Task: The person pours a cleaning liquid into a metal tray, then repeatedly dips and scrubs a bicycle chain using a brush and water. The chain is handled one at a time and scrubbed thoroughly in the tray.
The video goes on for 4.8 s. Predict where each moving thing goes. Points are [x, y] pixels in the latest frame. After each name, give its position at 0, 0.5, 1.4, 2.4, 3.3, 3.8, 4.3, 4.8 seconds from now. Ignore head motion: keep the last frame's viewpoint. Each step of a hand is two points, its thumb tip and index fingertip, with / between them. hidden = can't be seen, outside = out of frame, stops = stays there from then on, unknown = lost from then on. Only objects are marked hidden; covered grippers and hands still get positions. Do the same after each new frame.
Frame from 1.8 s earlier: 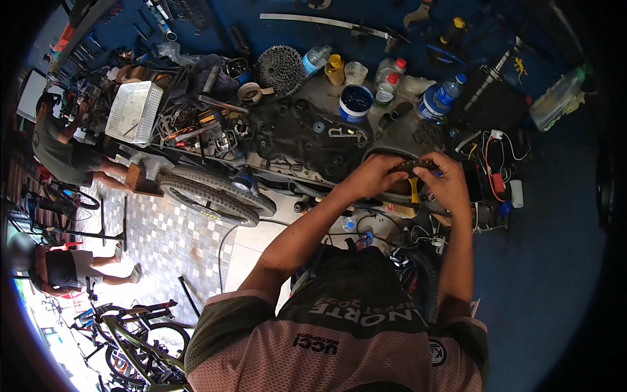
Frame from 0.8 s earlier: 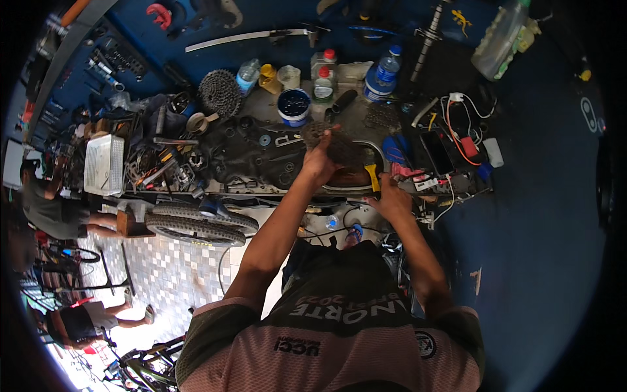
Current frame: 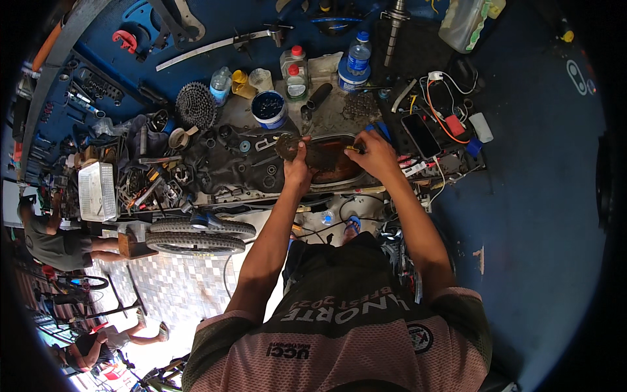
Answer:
yellow-handled brush: [354, 148] [352, 147] [354, 153] [351, 151] [337, 162] [344, 156] [353, 152] [338, 154]
right hand: [349, 151]/[358, 141] [333, 149]/[338, 142] [339, 155]/[344, 146] [331, 152]/[337, 144] [330, 161]/[330, 149] [329, 156]/[333, 146] [341, 155]/[347, 146] [324, 154]/[329, 146]

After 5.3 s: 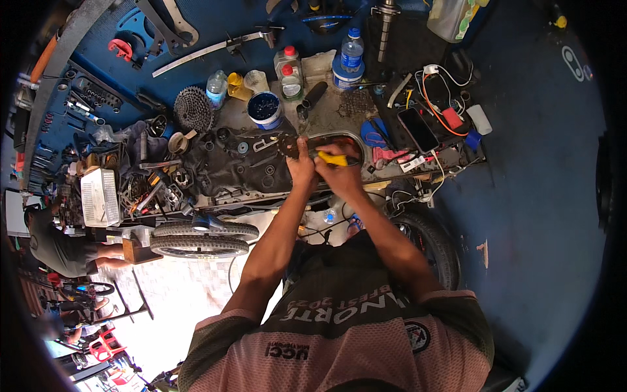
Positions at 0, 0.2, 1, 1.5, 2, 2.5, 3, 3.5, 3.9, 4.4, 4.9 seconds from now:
yellow-handled brush: [333, 159] [347, 156] [345, 148] [339, 146] [341, 146] [354, 146] [330, 157] [337, 157] [353, 151] [346, 151] [355, 149]
left hand: [300, 136]/[304, 138] [300, 137]/[303, 139] [288, 137]/[293, 140] [301, 138]/[304, 140] [302, 139]/[302, 140] [281, 136]/[298, 138] [287, 131]/[305, 138] [286, 131]/[303, 140] [272, 132]/[293, 138] [296, 137]/[292, 134] [300, 135]/[303, 136]
right hand: [325, 159]/[329, 148] [328, 158]/[332, 149] [339, 154]/[344, 145] [324, 148]/[330, 141] [327, 148]/[333, 141] [338, 151]/[342, 142] [320, 157]/[323, 147] [322, 159]/[325, 148] [341, 154]/[345, 143] [340, 154]/[342, 146] [334, 150]/[335, 144]

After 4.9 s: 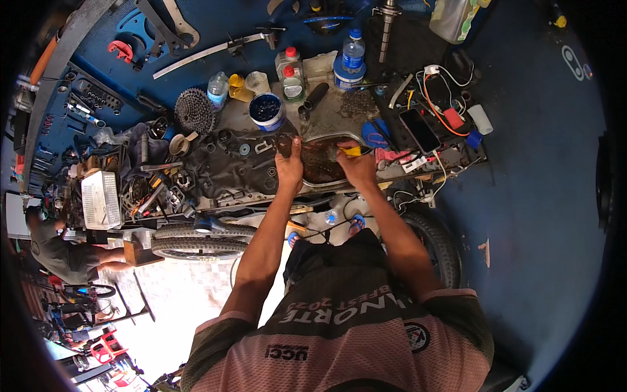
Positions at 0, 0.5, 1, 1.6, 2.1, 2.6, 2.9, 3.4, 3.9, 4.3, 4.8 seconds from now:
folded dirty bicycle chain: [303, 151] [306, 150] [302, 148] [299, 150] [304, 146] [287, 150] [293, 154] [293, 154] [302, 153] stops
yellow-handled brush: [352, 151] [342, 152] [333, 154] [345, 144] [349, 160] [348, 145] [339, 148] [337, 150] [344, 150] [339, 158] [346, 165]
left hand: [297, 139]/[299, 140] [302, 138]/[305, 138] [302, 138]/[303, 140] [292, 134]/[297, 140] [295, 130]/[300, 135] [275, 138]/[280, 140] [280, 141]/[285, 144] [282, 143]/[286, 146] [294, 140]/[299, 141] [300, 142]/[304, 144] [300, 137]/[306, 141]
right hand: [331, 152]/[332, 147] [331, 151]/[332, 144] [329, 153]/[329, 146] [328, 151]/[331, 143] [332, 161]/[334, 151] [338, 151]/[341, 144] [329, 158]/[334, 149] [333, 157]/[337, 148] [330, 153]/[334, 147] [328, 163]/[328, 153] [331, 166]/[330, 157]

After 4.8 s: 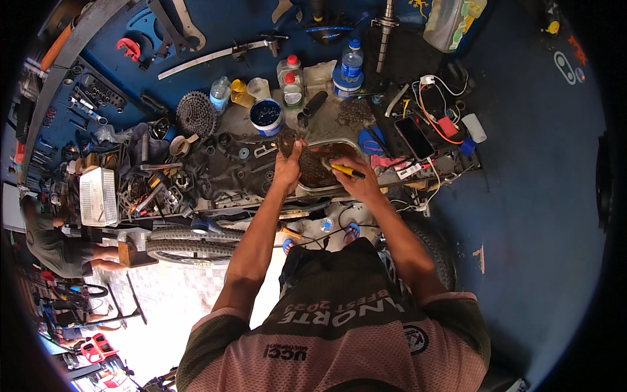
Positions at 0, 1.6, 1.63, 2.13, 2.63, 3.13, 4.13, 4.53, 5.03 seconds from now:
yellow-handled brush: [343, 170] [324, 155] [324, 157] [336, 159] [344, 160] [338, 155] [331, 155] [340, 163] [346, 174]
left hand: [299, 141]/[305, 146] [280, 141]/[290, 144] [282, 141]/[293, 144] [294, 139]/[302, 145] [294, 138]/[303, 146] [274, 139]/[282, 145] [298, 144]/[303, 150] [291, 141]/[299, 147] [295, 131]/[301, 130]
right hand: [329, 171]/[327, 161] [317, 157]/[320, 152] [309, 158]/[313, 152] [322, 161]/[326, 155] [324, 161]/[327, 155] [330, 159]/[334, 153] [316, 156]/[320, 150] [325, 164]/[329, 157] [356, 174]/[336, 164]

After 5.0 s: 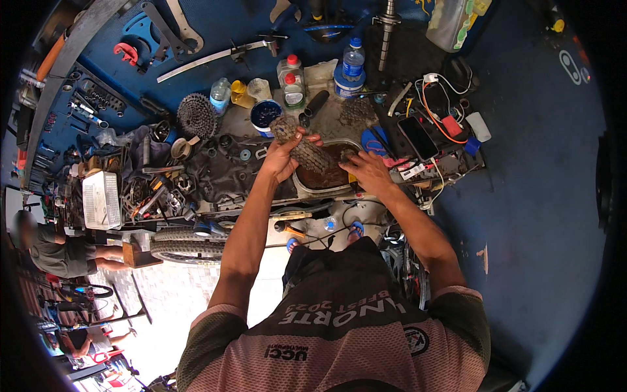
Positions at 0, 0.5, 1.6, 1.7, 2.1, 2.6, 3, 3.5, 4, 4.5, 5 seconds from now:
folded dirty bicycle chain: [302, 148] [314, 154] [320, 144] [320, 137] [332, 137] [333, 134] [325, 141] [311, 150] [314, 149] [317, 155] [313, 158]
yellow-handled brush: [351, 174] [351, 177] [351, 177] [351, 177] [351, 177] [351, 177] [351, 177] [344, 163] [342, 155] stops
left hand: [298, 132]/[305, 131] [327, 152]/[332, 148] [332, 151]/[337, 144] [335, 151]/[340, 142] [348, 152]/[346, 145] [336, 152]/[340, 149] [322, 137]/[320, 145] [305, 144]/[306, 153] [308, 155]/[309, 157] [312, 159]/[314, 162] [311, 165]/[314, 168]
right hand: [360, 175]/[341, 165] [324, 142]/[312, 117] [327, 136]/[335, 129] [330, 134]/[334, 124] [349, 130]/[346, 121] [351, 130]/[364, 120] [360, 152]/[357, 141] [342, 167]/[338, 158] [325, 156]/[329, 152] [326, 157]/[331, 155] [328, 160]/[334, 153]

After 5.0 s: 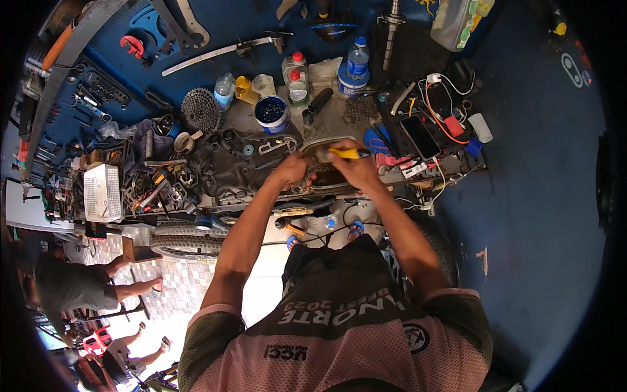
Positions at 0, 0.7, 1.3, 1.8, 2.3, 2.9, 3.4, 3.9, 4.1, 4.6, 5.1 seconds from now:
folded dirty bicycle chain: [315, 155] [320, 163] [319, 163] [327, 161] [323, 159] [322, 159] [314, 155] [319, 163] [320, 161] stops
yellow-handled brush: [346, 153] [351, 146] [348, 151] [354, 143] [351, 147] [348, 147] [348, 150] [346, 143] [353, 144] [351, 150] [347, 151]
left hand: [313, 161]/[315, 165] [314, 163]/[315, 172] [309, 157]/[308, 168] [320, 159]/[324, 161] [314, 154]/[313, 161] [313, 147]/[312, 159] [296, 149]/[294, 158] [309, 154]/[306, 168] [310, 151]/[308, 163] [308, 148]/[309, 157] [309, 147]/[308, 150]
right hand: [330, 157]/[336, 150] [335, 150]/[343, 147] [348, 160]/[355, 155] [337, 147]/[344, 144] [336, 153]/[343, 152] [331, 150]/[339, 148] [341, 156]/[353, 150] [330, 147]/[336, 145] [339, 151]/[346, 148] [336, 154]/[342, 150] [333, 156]/[339, 151]

